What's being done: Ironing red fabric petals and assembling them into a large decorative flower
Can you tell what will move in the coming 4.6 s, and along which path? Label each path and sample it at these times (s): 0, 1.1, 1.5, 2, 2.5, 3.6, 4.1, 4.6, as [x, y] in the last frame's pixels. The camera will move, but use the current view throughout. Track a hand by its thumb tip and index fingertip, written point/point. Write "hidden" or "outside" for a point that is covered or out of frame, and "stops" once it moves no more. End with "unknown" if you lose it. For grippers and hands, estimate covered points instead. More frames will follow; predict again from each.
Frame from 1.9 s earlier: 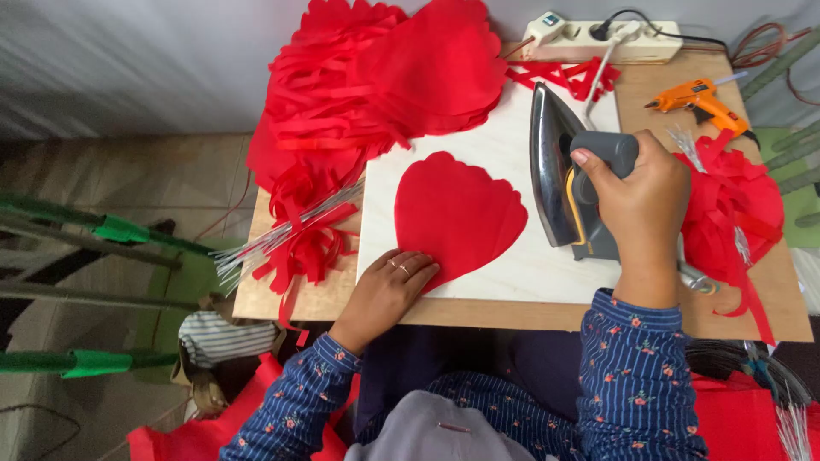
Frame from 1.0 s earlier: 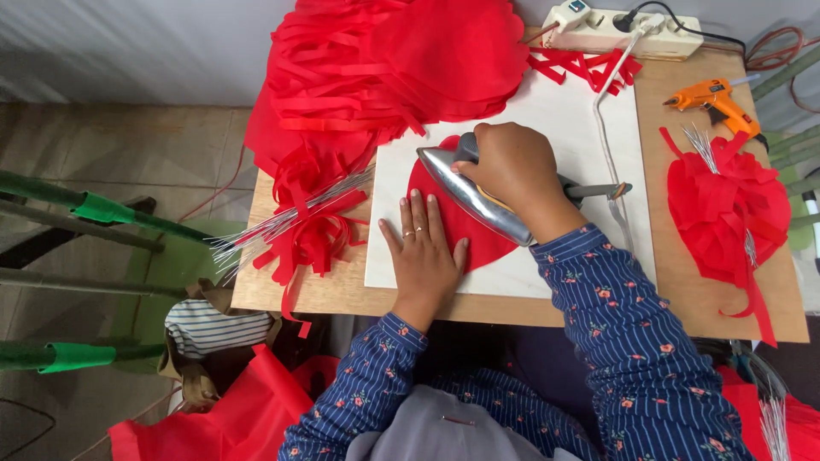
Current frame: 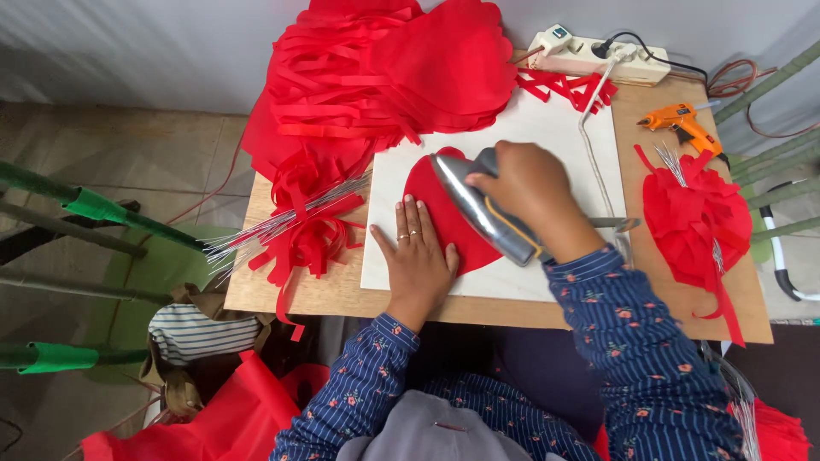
grey clothes iron: [493, 205] [537, 200] [496, 222] [501, 234] [523, 247] [530, 249] [501, 206] [551, 262]
single red fabric petal: [455, 224] [456, 221] [444, 213] [449, 215] [455, 222] [458, 224] [444, 213] [473, 221]
left hand: [453, 247]/[421, 205] [387, 199]/[399, 168] [448, 173]/[474, 174] [441, 180]/[470, 178] [448, 182]/[466, 175] [446, 182]/[462, 176] [443, 177]/[462, 171] [457, 200]/[458, 173]
right hand: [473, 182]/[502, 165] [517, 195]/[543, 169] [476, 238]/[471, 210] [484, 262]/[479, 237] [516, 277]/[503, 244] [516, 286]/[512, 259] [486, 228]/[486, 208] [545, 295]/[535, 263]

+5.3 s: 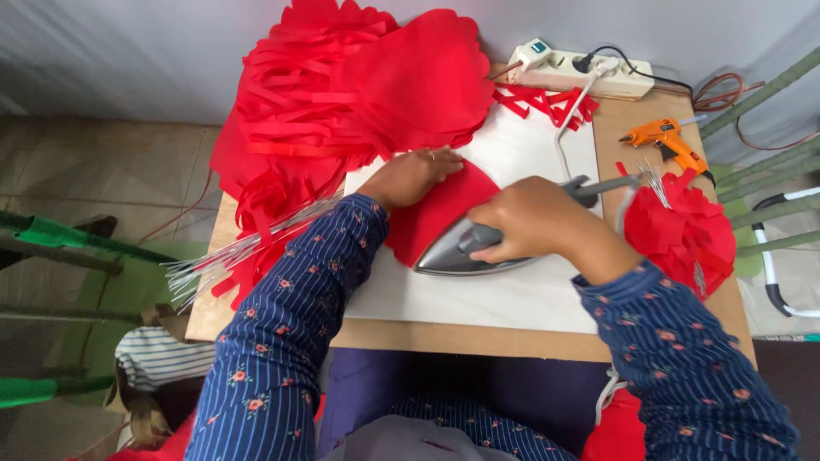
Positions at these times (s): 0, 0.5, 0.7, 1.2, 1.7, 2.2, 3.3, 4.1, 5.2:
grey clothes iron: [493, 233] [483, 228] [486, 237] [513, 260] [495, 228] [516, 274] [586, 157] stops
single red fabric petal: [442, 207] [443, 209] [445, 211] [454, 218] [448, 209] [458, 218] [467, 234] [401, 247] [461, 294]
left hand: [445, 175]/[463, 169] [441, 182]/[457, 175] [442, 182]/[457, 175] [441, 183]/[459, 173] [441, 183]/[456, 172] [437, 177]/[448, 169] [414, 248]/[407, 234] [359, 246]/[352, 225] [372, 75]/[356, 45]
right hand: [477, 260]/[478, 227] [464, 252]/[463, 227] [473, 262]/[469, 235] [503, 284]/[496, 251] [477, 249]/[480, 220] [498, 297]/[495, 268] [607, 165]/[610, 175] [484, 286]/[473, 290] [500, 294]/[507, 284]

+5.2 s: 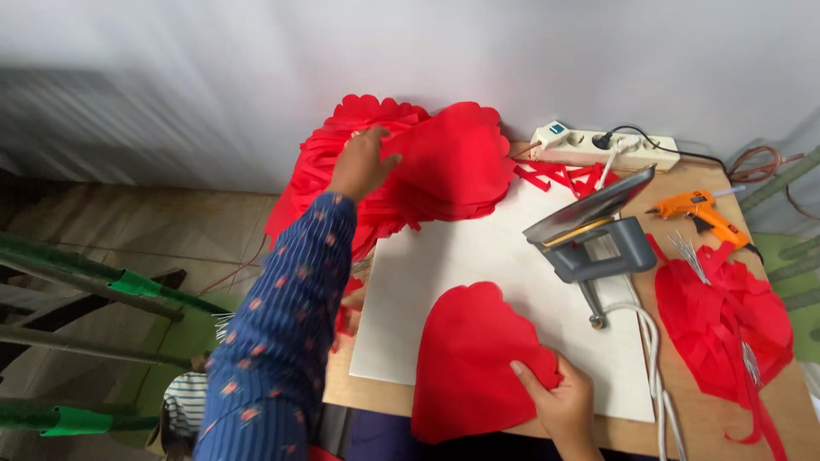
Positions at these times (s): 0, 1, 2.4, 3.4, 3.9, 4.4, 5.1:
single red fabric petal: [477, 361] [475, 361] [471, 368] [470, 372] [562, 431] outside [433, 312]
stack of red fabric petals: [455, 160] [472, 141] [482, 146] [421, 94] [457, 332] [480, 333] [497, 408]
left hand: [399, 157]/[387, 134] [435, 127]/[431, 114] [423, 129]/[427, 131] [393, 36]/[400, 33] [426, 277]/[447, 234] [430, 344]/[418, 300] [387, 397]/[384, 360]
right hand: [516, 363]/[524, 354] [513, 371]/[521, 367] [512, 372]/[519, 374] [512, 371]/[518, 369] outside/[626, 460] outside [485, 308]/[499, 281]

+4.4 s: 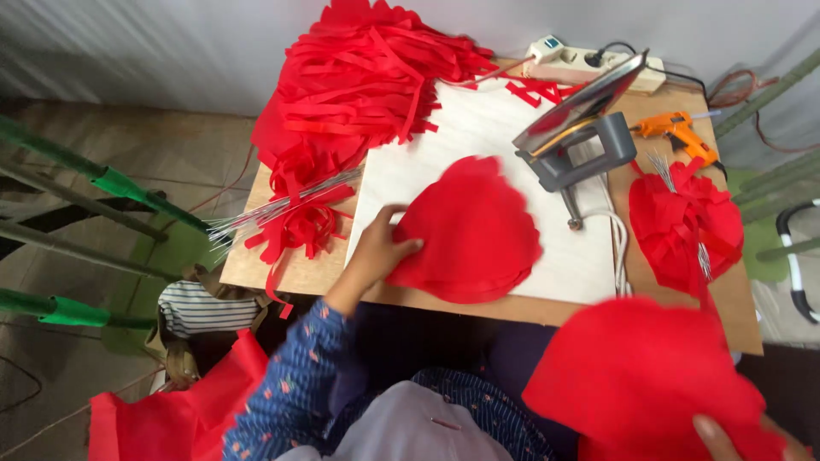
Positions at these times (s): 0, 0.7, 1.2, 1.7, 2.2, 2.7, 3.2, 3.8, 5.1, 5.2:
single red fabric petal: [647, 382] [427, 206] [536, 295] [484, 289] [457, 233] [452, 226] [480, 203] hidden hidden hidden
stack of red fabric petals: [468, 233] [480, 294] [443, 235] [456, 212] [458, 249] [450, 246] [445, 249] [450, 236] [457, 243] [457, 244]
left hand: [421, 245]/[409, 207] [380, 291]/[377, 260] [413, 279]/[391, 273] [405, 300]/[398, 271] [398, 291]/[397, 271] [415, 263]/[404, 235] [379, 294]/[374, 292] [385, 296]/[381, 299] [399, 323]/[398, 325] [400, 323]/[399, 323]
right hand: [696, 419]/[725, 421] [476, 200]/[490, 175] [584, 281]/[593, 272] [535, 240]/[547, 229] [499, 211]/[506, 198] [441, 299]/[454, 230] [507, 243]/[490, 236] [429, 294]/[412, 278] stops

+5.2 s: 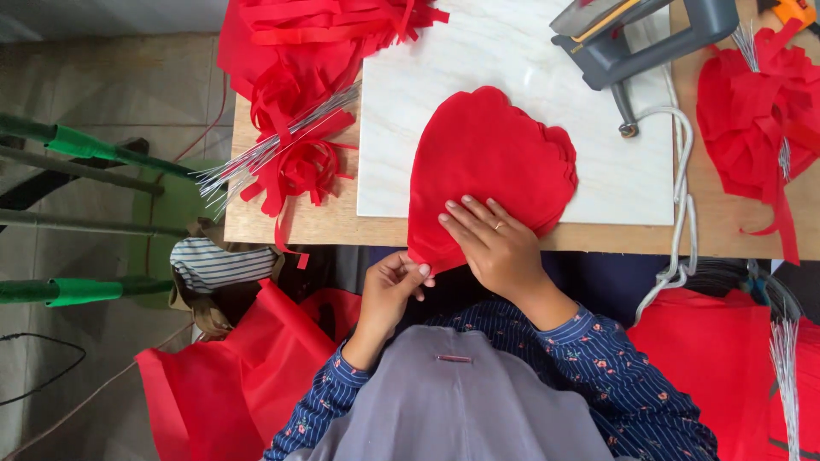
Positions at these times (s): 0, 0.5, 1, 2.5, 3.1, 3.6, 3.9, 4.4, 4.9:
stack of red fabric petals: [489, 174] [493, 163] [493, 173] [495, 197] [469, 201] [494, 159] [487, 168] [480, 181] [464, 246]
left hand: [428, 266]/[427, 265] [428, 264]/[436, 268] [447, 259]/[456, 258] [470, 186]/[489, 145] [447, 290]/[436, 307] [441, 257]/[443, 251] [439, 258]/[442, 257] [418, 250]/[434, 257] [394, 251]/[452, 262]
right hand: [456, 237]/[440, 219] [482, 220]/[480, 212] [626, 122]/[618, 91] outside [756, 135]/[769, 94] [505, 200]/[477, 191] [494, 201]/[472, 184] [441, 277]/[434, 239] [495, 294]/[460, 297]

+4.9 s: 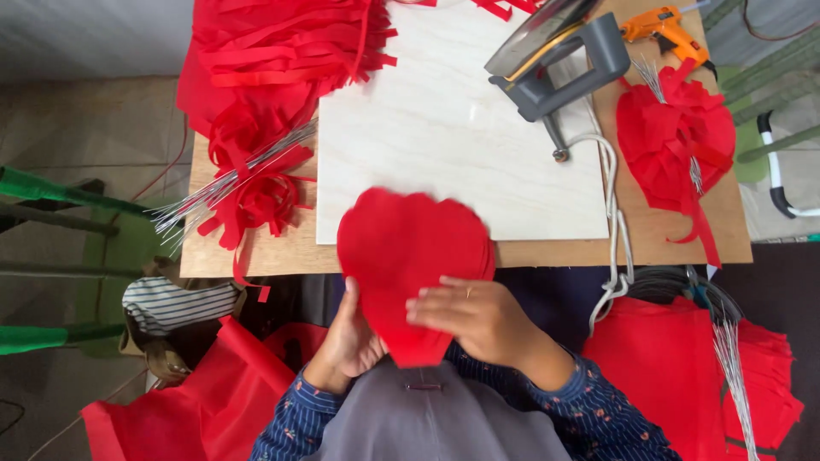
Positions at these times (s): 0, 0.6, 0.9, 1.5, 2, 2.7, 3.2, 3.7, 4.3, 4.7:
stack of red fabric petals: [415, 266] [437, 268] [436, 216] [438, 192] [437, 192] [437, 192] [440, 193] [439, 193] [457, 195] [453, 208]
wire bundle with red fabric strips: [243, 173] [243, 173] [243, 173] [241, 176] [252, 185] [247, 157] [233, 197] [187, 215] [379, 58] [407, 126]
left hand: [351, 276]/[411, 285] [407, 304]/[411, 277] [406, 272]/[405, 245] [292, 231]/[230, 141] [261, 207]/[215, 159] [258, 188]/[238, 177] [229, 234]/[218, 215] [192, 247]/[179, 256] [387, 88]/[405, 104] [414, 151]/[419, 145]
right hand: [445, 310]/[412, 315] [535, 329]/[546, 240] [472, 249]/[538, 182] [468, 211]/[505, 143] [467, 211]/[503, 145] [469, 212]/[503, 146] [474, 211]/[505, 147] [472, 210]/[503, 145] [471, 206]/[508, 144] [475, 216]/[504, 154]

